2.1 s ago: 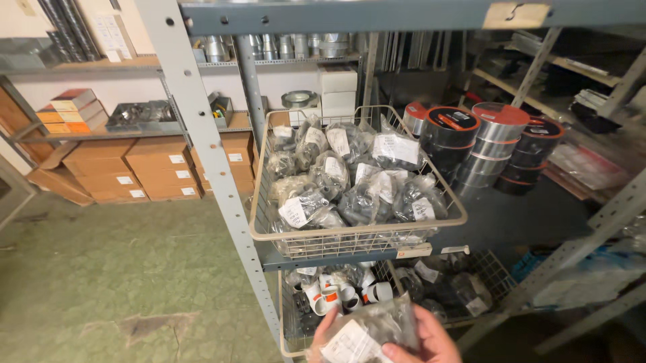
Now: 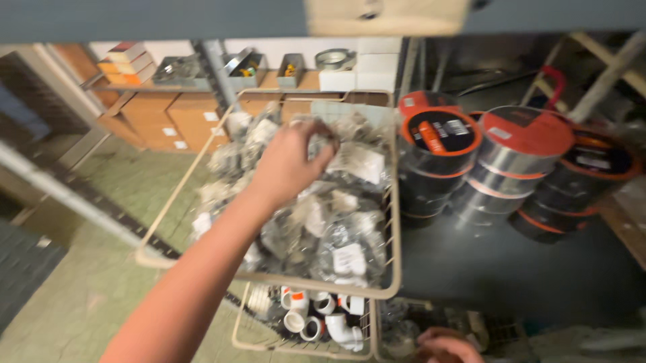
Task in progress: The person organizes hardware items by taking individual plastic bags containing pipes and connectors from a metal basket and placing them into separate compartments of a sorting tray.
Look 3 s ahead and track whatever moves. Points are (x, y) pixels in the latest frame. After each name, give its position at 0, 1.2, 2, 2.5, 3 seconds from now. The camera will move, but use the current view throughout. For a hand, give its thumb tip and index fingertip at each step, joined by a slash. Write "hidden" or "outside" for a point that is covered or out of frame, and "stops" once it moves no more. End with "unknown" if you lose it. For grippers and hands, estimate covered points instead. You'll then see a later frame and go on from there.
clear bag of gray connectors with white label: hidden hidden (286, 251) (289, 259) (294, 280)
left hand: (332, 145)/(331, 139) outside (289, 257)/(271, 241) (292, 270)/(278, 259) (297, 291)/(287, 270)
right hand: (427, 361)/(423, 346) outside outside (331, 352)/(330, 345) (305, 295)/(318, 272)

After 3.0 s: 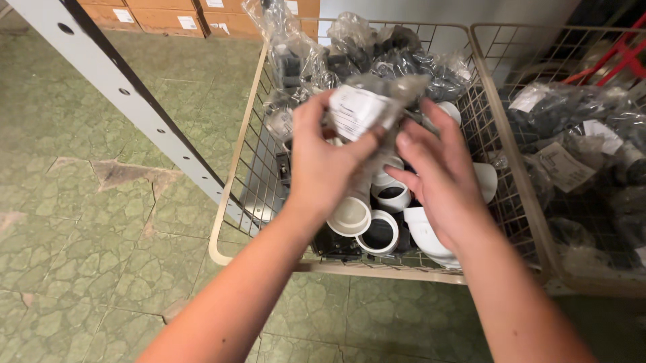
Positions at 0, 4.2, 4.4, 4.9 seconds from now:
right hand: (404, 140)/(419, 101) outside outside outside

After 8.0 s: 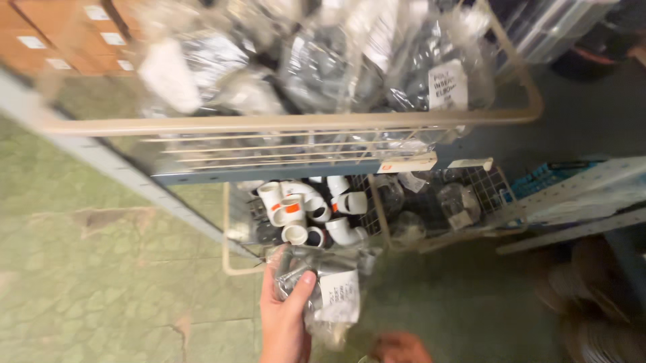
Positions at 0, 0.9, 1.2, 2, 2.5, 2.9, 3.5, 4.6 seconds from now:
clear bag of gray poly insert fittings: (321, 287) (296, 346) (335, 292) outside outside outside hidden hidden
left hand: (312, 273)/(289, 246) (285, 330)/(299, 283) outside/(275, 206) outside outside outside (208, 235)/(210, 226) (308, 277)/(310, 277)

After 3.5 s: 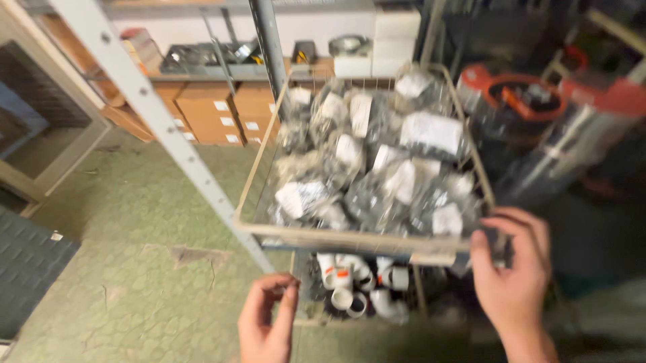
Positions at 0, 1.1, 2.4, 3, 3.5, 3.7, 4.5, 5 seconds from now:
clear bag of gray elbows with narrow label: hidden hidden (338, 236) (340, 246) (349, 271) (353, 279) (323, 282) (337, 254)
left hand: (293, 289)/(294, 284) (346, 334)/(348, 335) (331, 254)/(313, 238) (336, 256)/(326, 238) (361, 286)/(338, 257) (364, 292)/(350, 275) (307, 301)/(291, 260) (290, 282)/(272, 219)
right hand: (481, 234)/(482, 228) (415, 345)/(415, 335) (347, 224)/(347, 220) (344, 237)/(350, 224) (360, 260)/(358, 250) (366, 275)/(363, 272) (350, 301)/(354, 264) (352, 283)/(370, 264)

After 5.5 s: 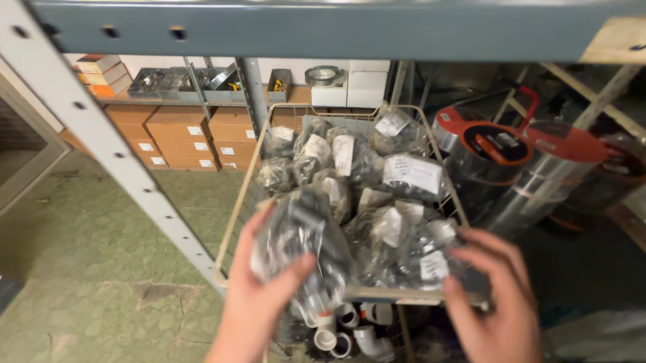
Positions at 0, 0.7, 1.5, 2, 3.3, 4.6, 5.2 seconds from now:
clear bag of gray elbows with narrow label: (301, 250) (349, 110) hidden hidden hidden hidden hidden
clear bag of gray fittings with wide label: (350, 296) (350, 296) (350, 296) (350, 296) (350, 296) (362, 296) outside
left hand: (314, 259)/(276, 202) (352, 95)/(331, 95) (333, 343)/(335, 333) outside (317, 328)/(311, 319) (318, 336)/(310, 337) outside/(353, 362)
right hand: (447, 279)/(446, 259) (420, 253)/(418, 231) (432, 256)/(431, 237) outside (368, 270)/(369, 258) (371, 299)/(378, 285) outside/(409, 343)

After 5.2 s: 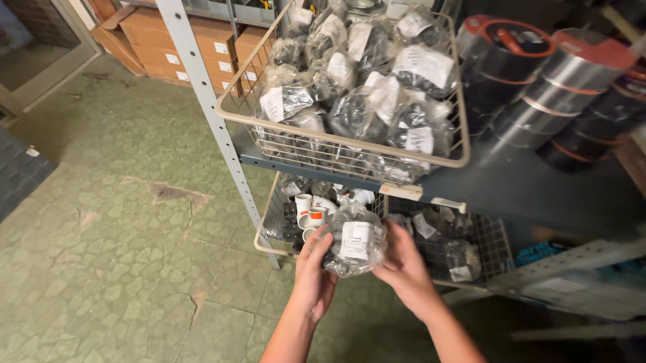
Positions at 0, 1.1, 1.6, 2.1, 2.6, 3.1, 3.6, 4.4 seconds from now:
clear bag of gray fittings with wide label: (354, 242) (330, 245) (294, 231) (289, 5) (302, 47) stops
beige wire basket of bagged fittings: (351, 93) (351, 93) (351, 93) (351, 93) (351, 93) (360, 85) (361, 86) (369, 99)
left hand: (331, 237)/(330, 226) (320, 257)/(304, 232) (286, 240)/(289, 194) (288, 8)/outside (293, 53)/(277, 37) (280, 147)/(280, 107) (266, 198)/(254, 164) (285, 302)/(287, 291)
right hand: (368, 263)/(386, 222) (357, 265)/(360, 243) (325, 240)/(332, 222) (392, 207)/(390, 195) (408, 180)/(407, 166) (396, 138)/(397, 145) (394, 143)/(401, 138) (361, 327)/(364, 311)

